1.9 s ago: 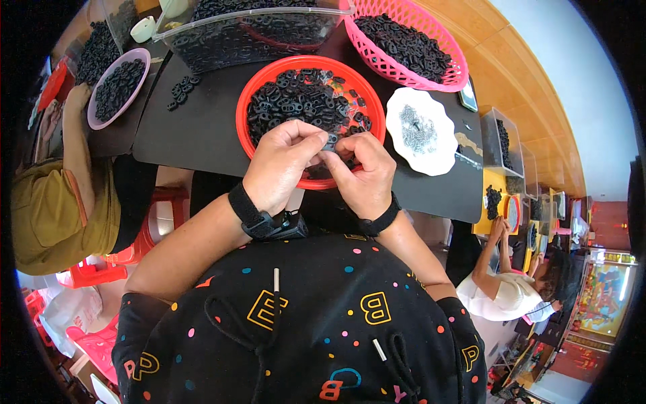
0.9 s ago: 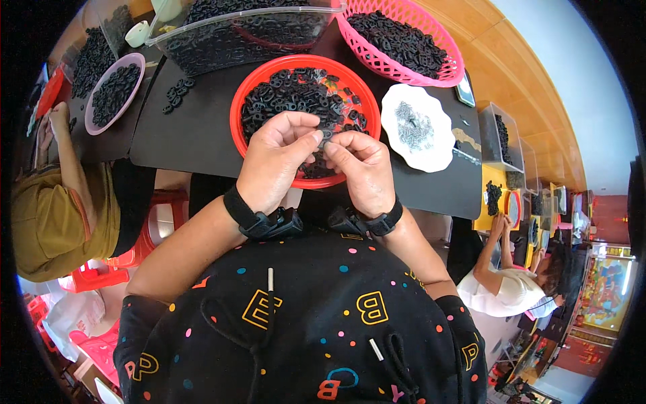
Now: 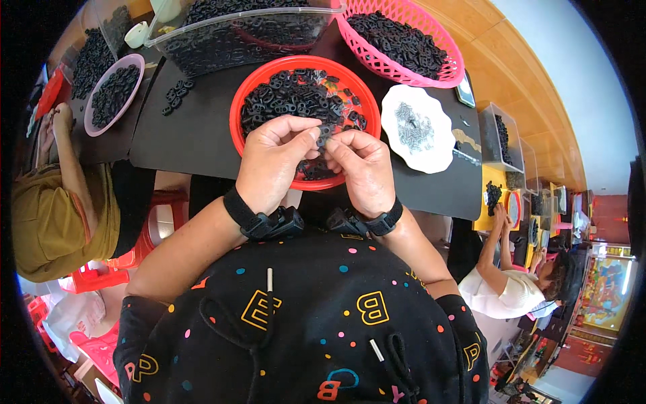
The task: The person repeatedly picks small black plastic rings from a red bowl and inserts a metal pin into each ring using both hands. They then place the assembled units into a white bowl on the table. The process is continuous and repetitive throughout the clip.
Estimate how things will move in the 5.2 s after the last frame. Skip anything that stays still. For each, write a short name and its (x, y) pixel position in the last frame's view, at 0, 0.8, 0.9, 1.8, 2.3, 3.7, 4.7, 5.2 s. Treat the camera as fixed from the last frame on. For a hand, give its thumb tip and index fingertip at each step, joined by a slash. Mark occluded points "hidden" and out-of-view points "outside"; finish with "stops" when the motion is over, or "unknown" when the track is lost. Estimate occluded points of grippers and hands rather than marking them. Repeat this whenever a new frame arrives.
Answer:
black plastic ring: (322, 136) (323, 128) (324, 130) (319, 129) (310, 134) hidden hidden (308, 125)
left hand: (315, 130)/(320, 124) (317, 127)/(322, 115) (318, 128)/(323, 117) (310, 130)/(320, 127) (303, 129)/(314, 129) (313, 117)/(318, 118) (382, 142)/(383, 143) (308, 121)/(315, 112)
right hand: (331, 144)/(327, 146) (328, 147)/(326, 151) (328, 147)/(326, 151) (329, 149)/(328, 153) (328, 147)/(328, 151) (341, 135)/(338, 139) (389, 156)/(385, 158) (346, 133)/(343, 136)

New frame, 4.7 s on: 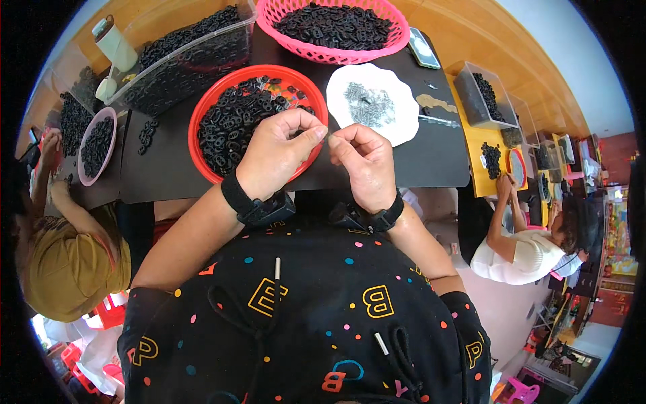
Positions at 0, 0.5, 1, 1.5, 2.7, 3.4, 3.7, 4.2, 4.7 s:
black plastic ring: hidden (252, 133) (245, 130) (252, 130) (258, 140) (259, 143) (261, 145) (265, 148) hidden
left hand: (320, 129)/(324, 129) (249, 130)/(258, 119) (237, 130)/(248, 118) (243, 131)/(252, 120) (251, 133)/(256, 127) (252, 136)/(253, 134) (255, 139)/(256, 136) (257, 142)/(261, 140) (253, 146)/(254, 139)
right hand: (332, 140)/(330, 144) (285, 130)/(284, 134) (267, 136)/(266, 140) (266, 137)/(266, 142) (260, 153)/(255, 130) (259, 155)/(258, 137) (261, 156)/(261, 140) (263, 156)/(265, 144) (324, 65)/(330, 47)

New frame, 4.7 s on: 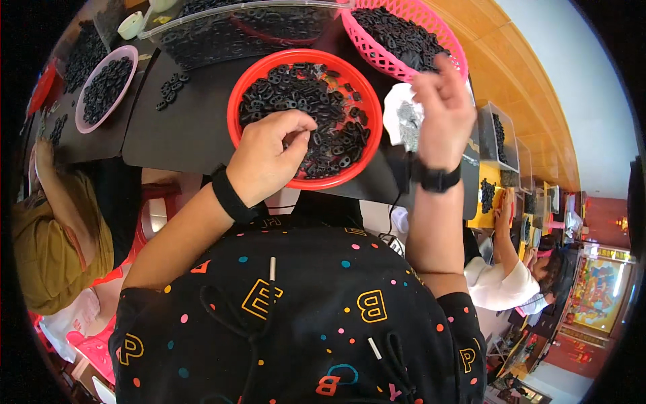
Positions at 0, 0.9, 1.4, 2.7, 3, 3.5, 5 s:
small metal pin insert: hidden hidden (332, 134) (329, 132) (326, 132) (324, 135) (316, 124)
left hand: (306, 138)/(308, 131) (303, 166)/(308, 160) (311, 144)/(313, 135) (316, 133)/(314, 134) (311, 130)/(313, 127) (316, 137)/(318, 133) (311, 121)/(317, 132)
right hand: (408, 83)/(416, 68) (341, 133)/(342, 133) (342, 140)/(343, 140) (338, 134)/(338, 131) (332, 130)/(331, 133) (328, 136)/(327, 138) (325, 146)/(328, 143)

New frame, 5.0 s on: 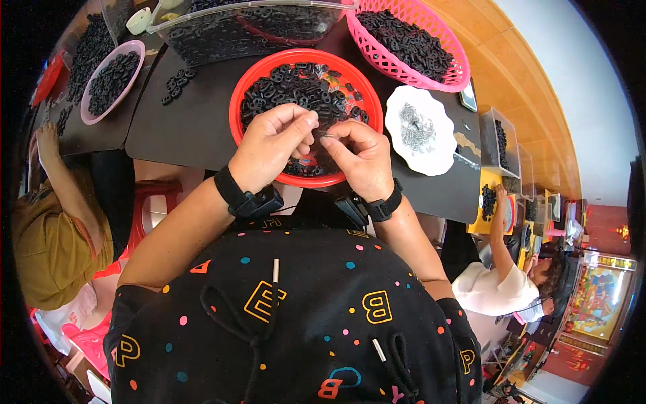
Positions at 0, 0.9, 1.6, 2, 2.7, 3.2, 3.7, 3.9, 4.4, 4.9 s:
black plastic ring: hidden hidden hidden (322, 122) (328, 132) (337, 119) (338, 114) (332, 114) (326, 123) (324, 124)
small metal pin insert: (316, 121) (297, 97) (310, 115) (311, 116) (313, 116) (315, 123) stops
left hand: (311, 118)/(317, 129) (292, 98)/(297, 103) (302, 113)/(308, 118) (303, 113)/(310, 118) (304, 114)/(311, 120) (307, 119)/(313, 127) (312, 127)/(314, 133) stops
right hand: (325, 144)/(328, 141) (463, 103)/(469, 87) (329, 125)/(326, 110) (335, 132)/(332, 125) (335, 137)/(329, 129) (346, 120)/(341, 111) (347, 115)/(342, 105) (341, 119)/(338, 108) (329, 131)/(330, 119) (329, 131)/(326, 118)

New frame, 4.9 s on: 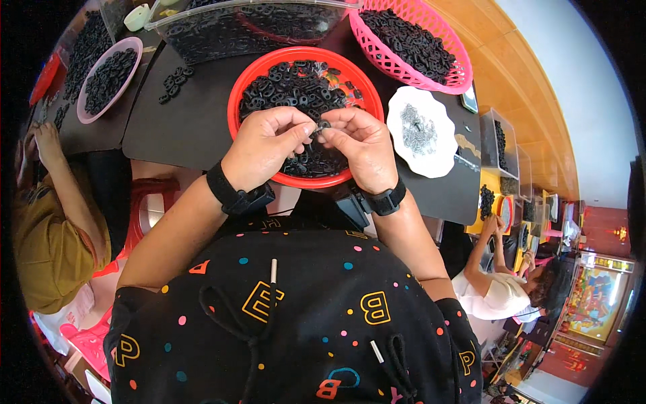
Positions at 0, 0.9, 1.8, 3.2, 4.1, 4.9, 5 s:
black plastic ring: (324, 125) (320, 127) (317, 130) (317, 129) (320, 137) (322, 135) (326, 139)
left hand: (311, 128)/(313, 134) (312, 128)/(316, 133) (310, 136)/(316, 118) (310, 120)/(313, 125) (315, 128)/(317, 133) (307, 119)/(314, 121) (301, 116)/(311, 116)
right hand: (328, 132)/(326, 119) (329, 129)/(323, 118) (326, 130)/(323, 124) (314, 142)/(318, 119) (315, 146)/(319, 126) (317, 144)/(321, 125) (320, 149)/(323, 130)

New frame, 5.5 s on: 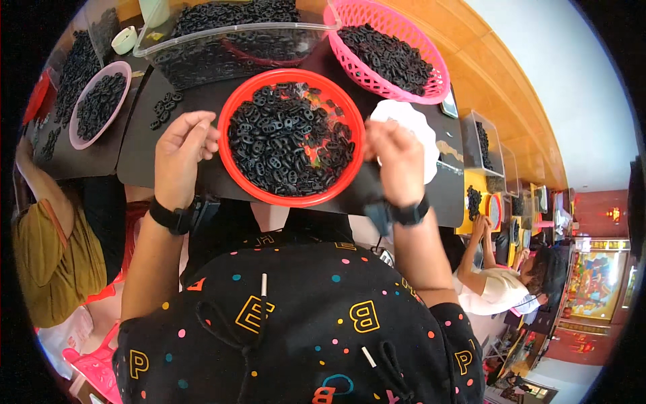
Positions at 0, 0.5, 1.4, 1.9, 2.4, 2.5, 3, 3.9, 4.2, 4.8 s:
left hand: (204, 123)/(213, 118) (209, 141)/(216, 138) (220, 160)/(217, 129) (223, 156)/(212, 123) (221, 148)/(218, 119) (225, 152)/(218, 123) (226, 150)/(223, 128) (218, 147)/(226, 140) (218, 147)/(226, 139) (306, 182)/(314, 172)
right hand: (377, 130)/(372, 123) (359, 183)/(353, 176) (352, 192)/(345, 180) (349, 191)/(342, 182) (348, 189)/(342, 182) (353, 189)/(346, 181) (361, 190)/(355, 183) (337, 161)/(339, 161) (344, 156)/(344, 158) (365, 173)/(365, 166)

